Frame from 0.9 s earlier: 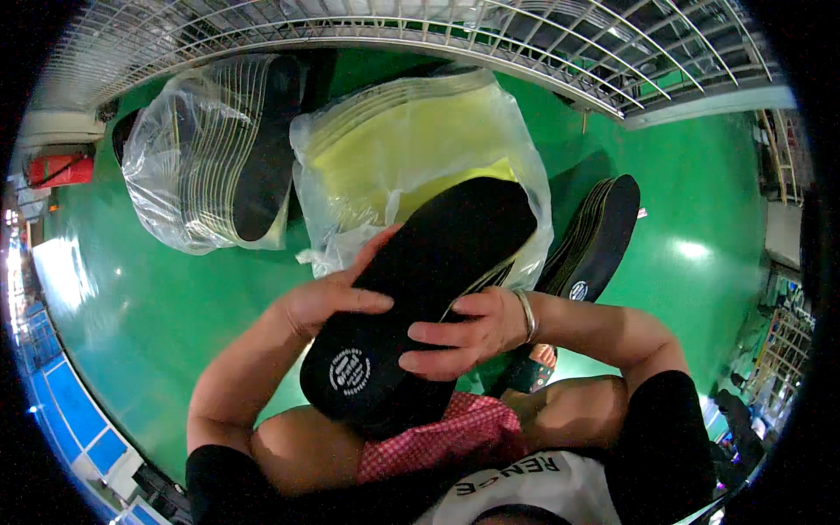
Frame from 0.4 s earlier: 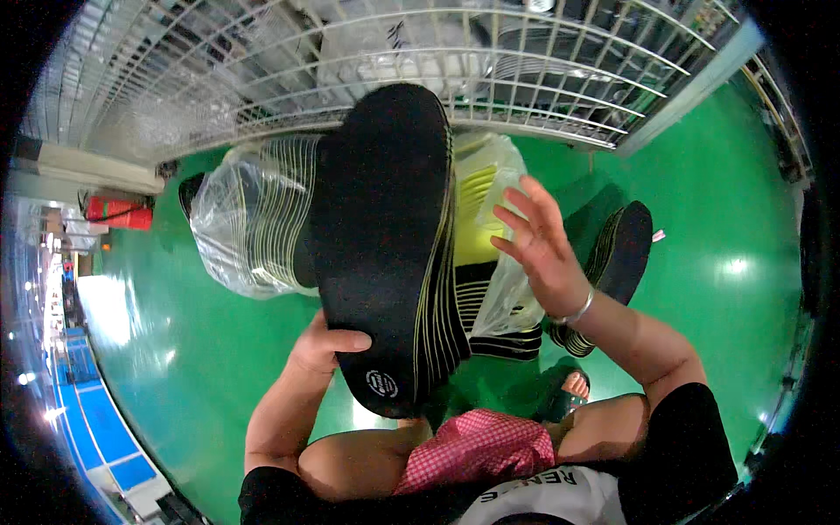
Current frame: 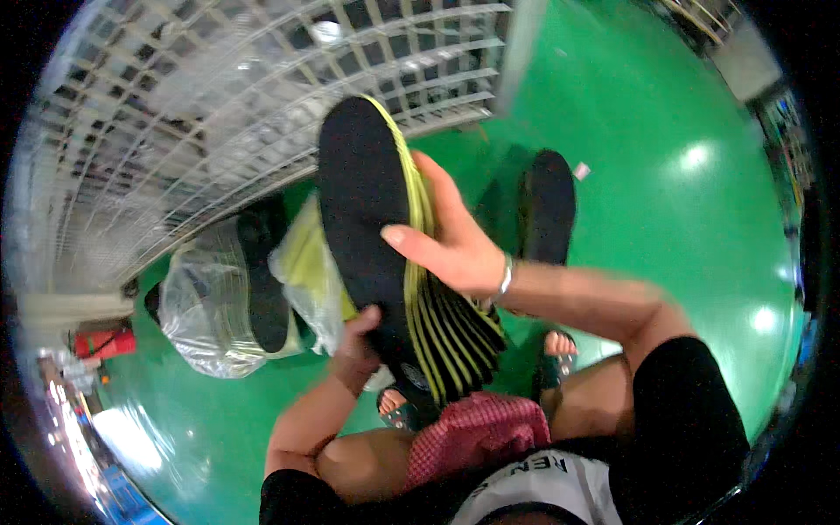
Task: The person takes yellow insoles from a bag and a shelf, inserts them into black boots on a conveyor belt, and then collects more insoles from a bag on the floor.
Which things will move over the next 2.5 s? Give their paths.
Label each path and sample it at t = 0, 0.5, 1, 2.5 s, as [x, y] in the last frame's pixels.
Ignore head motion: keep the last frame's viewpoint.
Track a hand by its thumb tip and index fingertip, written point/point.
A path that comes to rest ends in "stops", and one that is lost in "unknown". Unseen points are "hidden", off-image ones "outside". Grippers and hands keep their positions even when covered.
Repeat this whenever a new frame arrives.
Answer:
stack of black and yellow insoles: [394, 256] [344, 289] [378, 278] hidden
stack of black and yellow insoles: [547, 223] [540, 234] [532, 236] hidden
left hand: [368, 311]/[386, 286] [283, 318]/[316, 302] [321, 302]/[351, 287] unknown
right hand: [395, 233]/[418, 152] [554, 220]/[549, 238] [538, 236]/[531, 237] unknown

